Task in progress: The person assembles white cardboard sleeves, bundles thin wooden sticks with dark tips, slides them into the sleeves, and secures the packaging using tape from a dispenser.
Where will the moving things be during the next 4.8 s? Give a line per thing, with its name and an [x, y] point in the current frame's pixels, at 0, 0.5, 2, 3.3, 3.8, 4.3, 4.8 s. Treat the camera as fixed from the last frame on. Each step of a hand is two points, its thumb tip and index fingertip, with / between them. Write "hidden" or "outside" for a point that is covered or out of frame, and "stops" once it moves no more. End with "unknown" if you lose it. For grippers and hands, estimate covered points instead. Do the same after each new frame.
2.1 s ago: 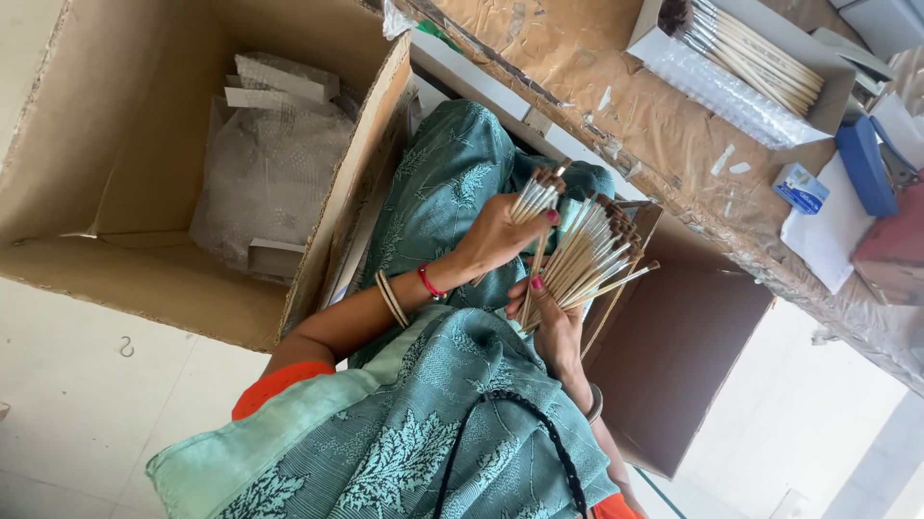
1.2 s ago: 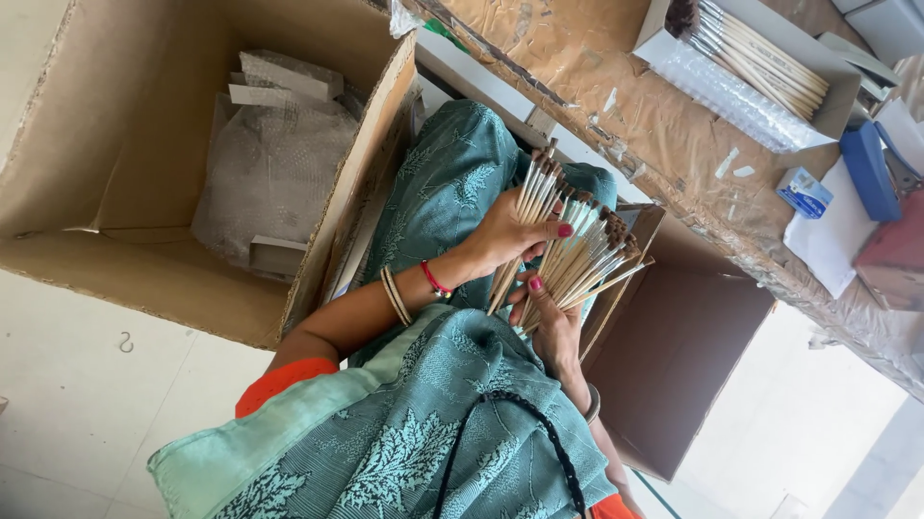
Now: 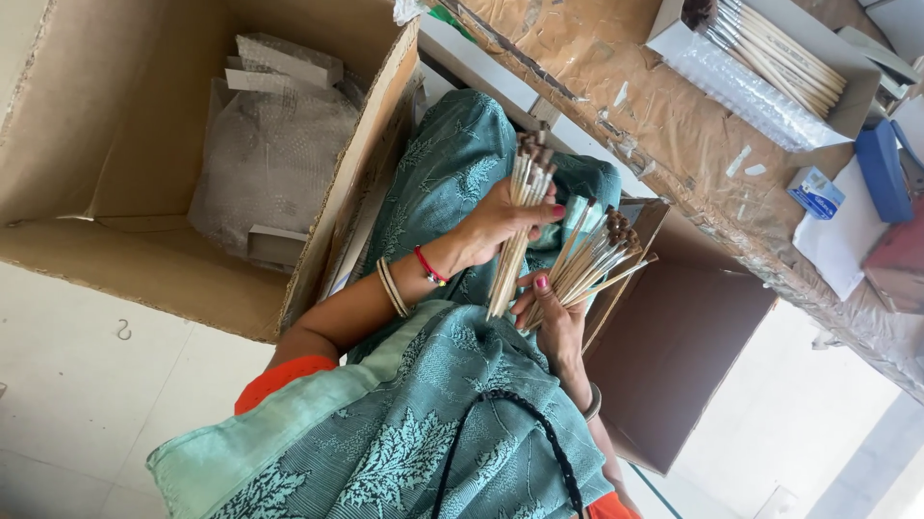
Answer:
bundle of wooden brushes with dark tips: [520, 216] [495, 227] [520, 215] [524, 224] [498, 228] [531, 227] [538, 230]
left hand: [560, 217]/[555, 201] [527, 229]/[522, 216] [558, 224]/[554, 211] [561, 229]/[557, 210] [530, 241]/[525, 216] [563, 249]/[558, 230] [569, 250]/[565, 237]
right hand: [541, 279]/[528, 279] [538, 281]/[537, 267] [546, 279]/[522, 292] [552, 290]/[520, 295] [563, 271]/[545, 272] [565, 275]/[537, 280] [558, 278]/[527, 290]

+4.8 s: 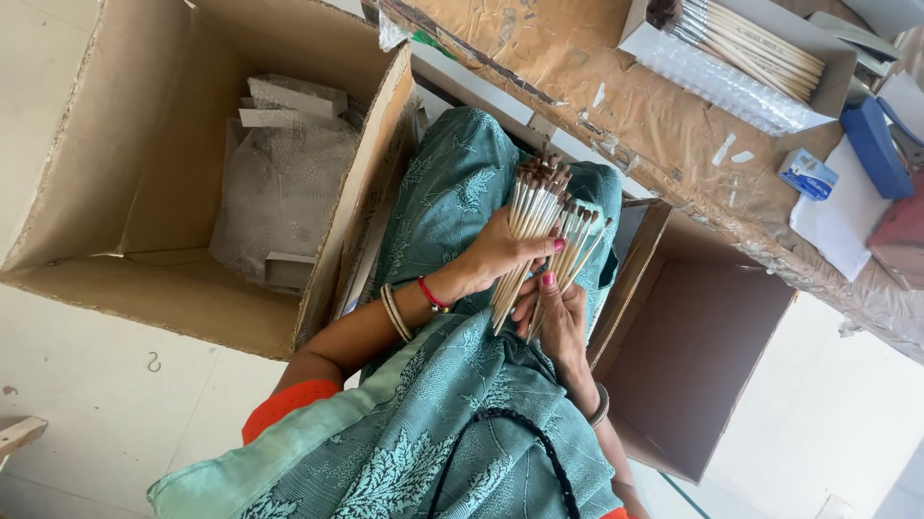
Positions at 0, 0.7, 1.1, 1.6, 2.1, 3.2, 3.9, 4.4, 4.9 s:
bundle of wooden brushes with dark tips: [527, 231] [498, 228] [444, 205] outside [520, 4] [717, 289] outside [690, 47] [727, 55]
bundle of wooden brushes with dark tips: [567, 259] [608, 235] outside hidden hidden hidden hidden hidden hidden
white paper sheet: [840, 216] [840, 216] [840, 216] [840, 216] [812, 222] [745, 80] [759, 87] hidden hidden
left hand: [558, 248]/[555, 236] [533, 224]/[528, 211] [484, 200]/[476, 185] [554, 15]/outside [551, 24]/[540, 4] [674, 242]/[697, 252] [774, 33]/outside [676, 63]/[678, 53] [673, 85]/[708, 25]
right hand: [552, 276]/[523, 291] [573, 239]/[551, 241] outside outside [797, 239]/[797, 235] [766, 30]/[758, 54] [671, 82]/[683, 75] [724, 98]/[814, 35] [720, 163]/[743, 119]

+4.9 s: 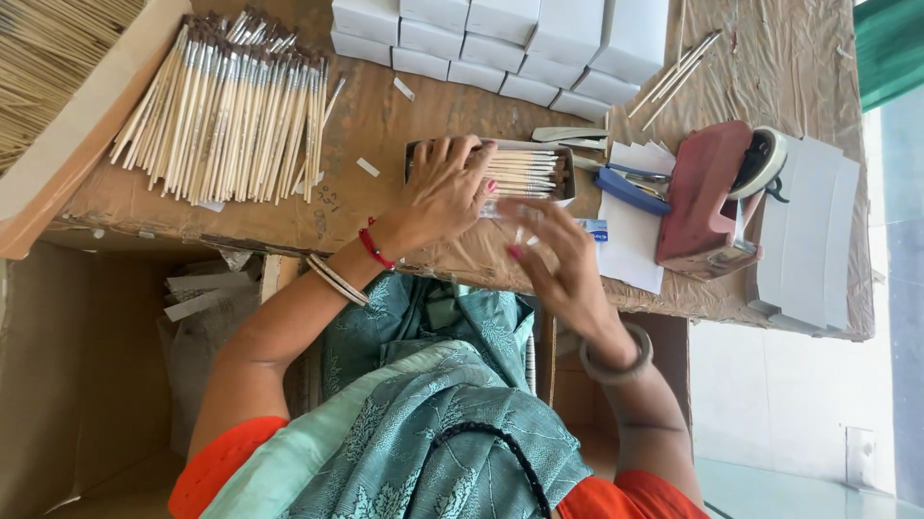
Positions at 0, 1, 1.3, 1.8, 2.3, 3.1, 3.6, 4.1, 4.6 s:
bundle of wooden brushes with dark tips: [494, 172] [470, 182] [470, 182] [470, 182] hidden hidden hidden hidden hidden
open white cardboard box of brushes: [491, 176] [491, 176] [491, 176] [491, 176] [491, 176] [483, 185] [483, 239] [464, 208] [469, 208]
white paper sheet: [631, 238] [620, 242] [579, 293] [494, 134] [499, 152] [488, 172] [493, 228] [473, 198] [477, 201]
clear bubble wrap piece: [494, 208] [494, 208] [494, 208] [494, 208] [494, 208] [494, 208] [482, 306] [468, 257] [471, 185]
left hand: [488, 187]/[489, 142] [599, 272]/[609, 254] [635, 257]/[631, 194] [437, 116]/[432, 113] [536, 181]/[517, 135] [435, 219]/[439, 156] [420, 267]/[436, 204] [424, 249]/[448, 202] [429, 160]/[409, 139]
right hand: [512, 255]/[512, 220] [648, 227]/[656, 230] [657, 245]/[665, 242] [581, 107]/[587, 131] [563, 143]/[574, 143] [567, 221]/[537, 153] [582, 285]/[564, 218] [534, 259]/[527, 206] [529, 179]/[545, 167]

